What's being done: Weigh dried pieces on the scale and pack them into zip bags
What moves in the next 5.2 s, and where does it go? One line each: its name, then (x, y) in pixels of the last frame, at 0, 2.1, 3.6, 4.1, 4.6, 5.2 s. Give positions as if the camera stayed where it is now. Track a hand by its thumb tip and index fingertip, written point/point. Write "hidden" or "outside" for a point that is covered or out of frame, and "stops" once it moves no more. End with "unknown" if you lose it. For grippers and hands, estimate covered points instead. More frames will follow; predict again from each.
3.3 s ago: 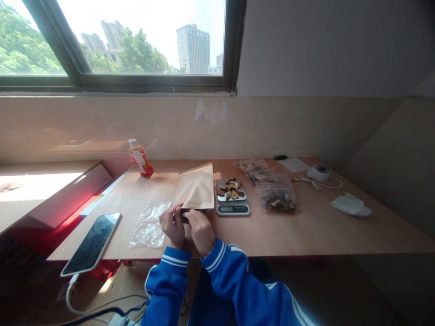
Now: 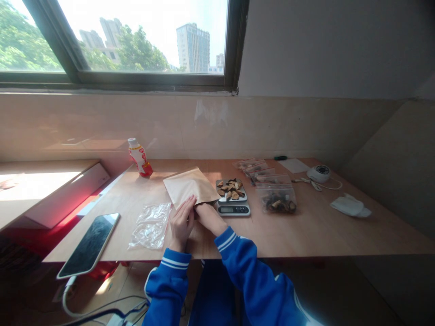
brown kraft paper pouch: (190, 189) (185, 186) (194, 184) (194, 200) (192, 196) (188, 189)
left hand: (191, 211)/(197, 199) (184, 208)/(185, 196) (188, 191)/(188, 185) (194, 220)/(196, 212) (189, 213)/(192, 204) (183, 201)/(184, 195)

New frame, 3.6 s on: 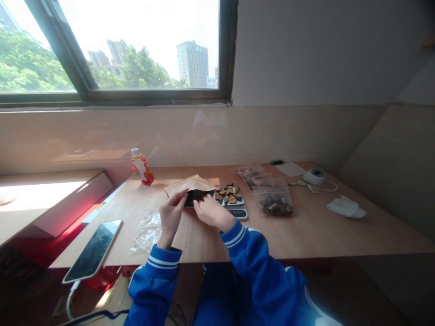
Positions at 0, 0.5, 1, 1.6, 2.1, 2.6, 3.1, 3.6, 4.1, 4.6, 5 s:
brown kraft paper pouch: (191, 188) (192, 203) (190, 199) (187, 194) (184, 192) (184, 192) (183, 192) (183, 192) (182, 188) stops
clear zip bag: (148, 232) (148, 232) (148, 232) (148, 232) (148, 232) (148, 232) (148, 232) (148, 232) (148, 232) (158, 235) (188, 214)
left hand: (187, 196)/(187, 190) (192, 223)/(194, 216) (188, 216)/(190, 208) (182, 205)/(183, 200) (186, 211)/(187, 205) (186, 211)/(188, 205) (185, 210)/(187, 205) (185, 210)/(186, 205) (178, 211)/(181, 203) (177, 230)/(178, 228) (195, 222)/(194, 219)

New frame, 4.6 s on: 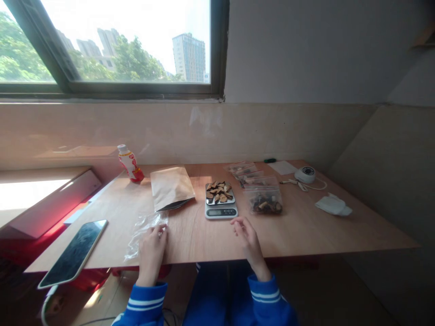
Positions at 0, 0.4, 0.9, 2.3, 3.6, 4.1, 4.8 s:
clear zip bag: (144, 235) (174, 214) (206, 198) (198, 206) (198, 208) stops
left hand: (165, 230)/(166, 227) (182, 222)/(182, 219) (213, 214)/(214, 201) (191, 208)/(189, 205) stops
right hand: (236, 222)/(232, 226) (207, 233)/(201, 229) (218, 208)/(216, 207) (226, 197)/(226, 195) (218, 188)/(218, 187) (216, 185)/(211, 185) (215, 198)/(209, 194)

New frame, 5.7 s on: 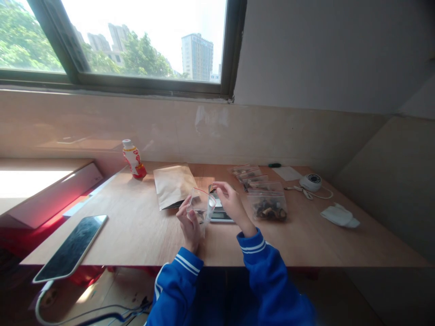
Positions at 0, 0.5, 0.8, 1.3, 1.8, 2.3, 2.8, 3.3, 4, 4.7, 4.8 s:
bunch of dried brown slices: (220, 190) (220, 190) (220, 190) (215, 188) (212, 186) (209, 183) (198, 216) stops
right hand: (216, 190)/(212, 186) (224, 205)/(220, 201) (222, 196)/(220, 191) (213, 189)/(211, 183) unknown

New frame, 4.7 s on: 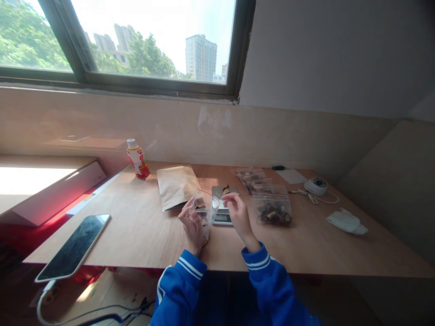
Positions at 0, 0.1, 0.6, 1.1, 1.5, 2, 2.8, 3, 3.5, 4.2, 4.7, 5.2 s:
clear zip bag: (203, 215) (202, 215) (203, 216) (204, 215) (204, 215) (205, 216) (205, 216) (203, 217) (216, 214) (228, 221) stops
bunch of dried brown slices: (203, 222) (202, 221) (202, 222) (203, 221) (203, 221) (203, 221) (204, 220) (203, 221) (215, 218) (227, 224) stops
left hand: (194, 214)/(191, 208) (192, 215)/(190, 210) (191, 218)/(189, 213) (193, 216)/(191, 212) (194, 216)/(192, 211) (194, 215)/(191, 210) (194, 214)/(190, 209) (192, 215)/(190, 211) (197, 211)/(191, 200) (215, 210)/(214, 211) stops
right hand: (226, 201)/(221, 200) (227, 209)/(222, 209) (217, 229)/(215, 224) (234, 193)/(230, 187) (224, 192)/(222, 188) (224, 193)/(219, 190) (219, 188)/(214, 188) (218, 204)/(218, 198) (232, 206)/(222, 204) (245, 209)/(242, 208) (250, 209)/(244, 209) (251, 209)/(247, 209)

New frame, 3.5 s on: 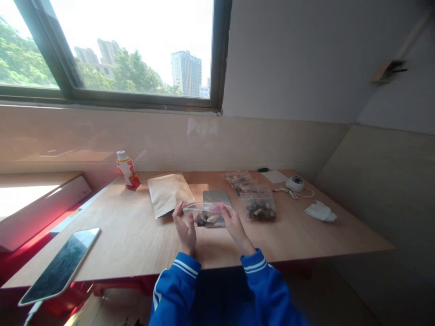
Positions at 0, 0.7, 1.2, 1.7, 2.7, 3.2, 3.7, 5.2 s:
clear zip bag: (207, 216) (219, 222) (218, 222) (220, 221) (221, 224) (221, 224) (221, 225) (220, 228)
bunch of dried brown slices: (207, 219) (219, 224) (217, 226) (219, 225) (221, 227) (220, 227) (221, 228) (219, 232)
left hand: (189, 214)/(183, 205) (206, 212)/(205, 213) (201, 211)/(203, 212) (203, 212)/(205, 213) (207, 214)/(206, 215) (207, 214)/(207, 215) (210, 216)/(209, 215) (212, 217)/(211, 217)
right hand: (221, 205)/(212, 206) (233, 209)/(231, 209) (237, 208)/(233, 209) (238, 208)/(236, 209) (236, 210)/(235, 211) (237, 210)/(236, 210) (234, 211)/(233, 212) (231, 214)/(229, 213)

